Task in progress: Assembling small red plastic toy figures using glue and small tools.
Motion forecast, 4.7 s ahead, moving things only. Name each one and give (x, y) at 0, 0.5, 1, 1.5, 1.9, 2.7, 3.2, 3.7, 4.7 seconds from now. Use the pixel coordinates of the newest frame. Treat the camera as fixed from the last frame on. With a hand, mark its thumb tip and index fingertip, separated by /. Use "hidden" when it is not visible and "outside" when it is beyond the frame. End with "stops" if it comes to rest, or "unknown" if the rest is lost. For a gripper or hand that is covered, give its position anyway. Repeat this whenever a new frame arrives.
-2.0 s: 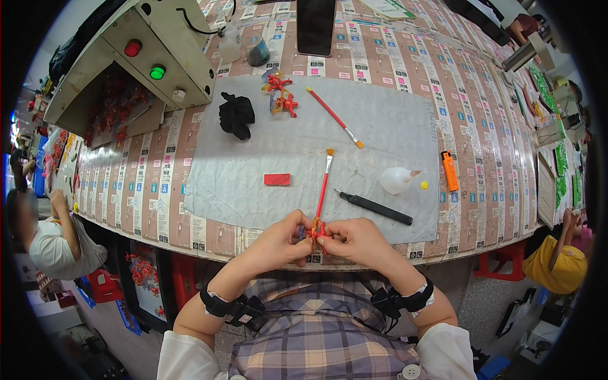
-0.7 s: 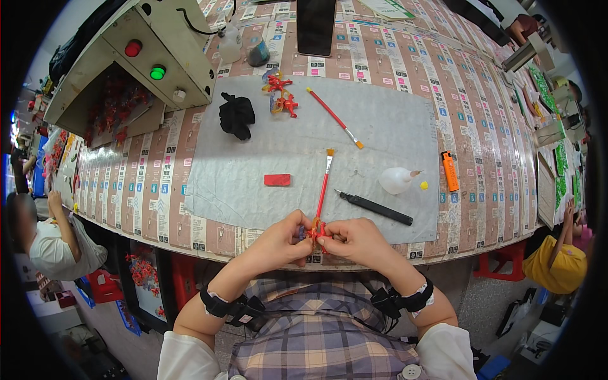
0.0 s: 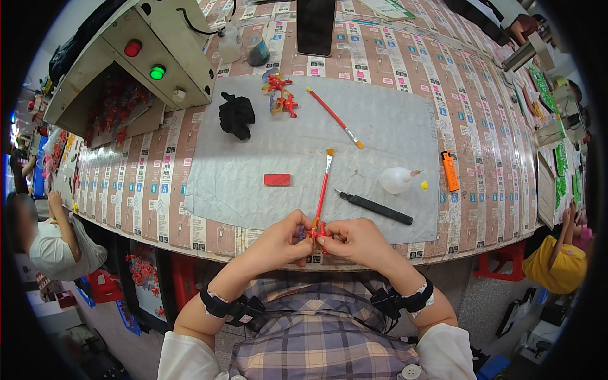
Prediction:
red toy figure with translucent base: (313, 233) (313, 232) (314, 232) (313, 232) (314, 232) (317, 235) (321, 233) (329, 238) (326, 247)
left hand: (311, 242)/(307, 233) (311, 242)/(308, 233) (312, 242)/(308, 232) (313, 242)/(309, 232) (315, 241)/(309, 232) (311, 232)/(310, 230) (310, 231)/(316, 239) (305, 238)/(319, 235) (334, 275)/(336, 224)
right hand: (320, 241)/(328, 240) (321, 240)/(329, 241) (321, 240)/(328, 239) (320, 240)/(329, 240) (321, 240)/(328, 240) (320, 227)/(327, 240) (325, 217)/(325, 235) (336, 217)/(336, 239) (420, 196)/(421, 195)

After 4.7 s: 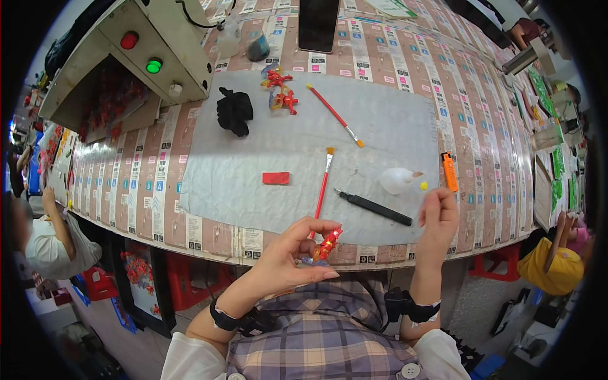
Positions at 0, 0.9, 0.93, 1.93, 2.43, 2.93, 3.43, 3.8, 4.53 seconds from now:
red toy figure with translucent base: (326, 247) (313, 244) (313, 244) (310, 244) (310, 244) (309, 243) (312, 241) (314, 241) (305, 237)
white plastic glue bottle: (398, 180) (423, 229) (422, 233) (394, 246) (393, 245) (437, 194) (424, 175) (420, 173) hidden
left hand: (334, 276)/(335, 224) (335, 270)/(312, 217) (335, 271)/(311, 217) (332, 267)/(305, 219) (335, 266)/(308, 218) (333, 271)/(310, 216) (328, 273)/(318, 217) (329, 273)/(322, 217) (321, 270)/(311, 210)
right hand: (421, 196)/(421, 195) (423, 244)/(421, 204) (422, 249)/(421, 210) (390, 261)/(402, 229) (390, 259)/(401, 227) (433, 200)/(440, 186) (416, 182)/(427, 167) (411, 177)/(427, 164) (377, 198)/(374, 188)

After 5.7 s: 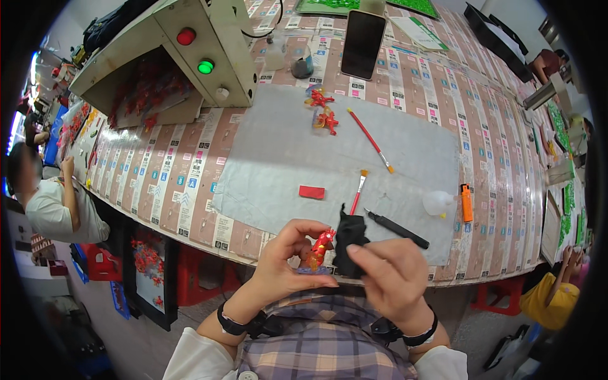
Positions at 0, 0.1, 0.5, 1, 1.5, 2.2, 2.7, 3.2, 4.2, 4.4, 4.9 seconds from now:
red toy figure with translucent base: (319, 251) (322, 252) (308, 252) (313, 256) (343, 257) (340, 245) stops
black cloth: (351, 243) (340, 244) (348, 231) (298, 149) stops
left hand: (336, 286)/(323, 228) (340, 286)/(326, 229) (327, 285)/(315, 231) (322, 282)/(321, 234) (339, 276)/(342, 232) (332, 253)/(332, 234) stops
right hand: (362, 268)/(353, 248) (347, 272)/(340, 253) (363, 236)/(357, 222) (338, 259)/(334, 238) (357, 272)/(355, 256) (347, 254)/(347, 239) (347, 249)/(346, 240) stops

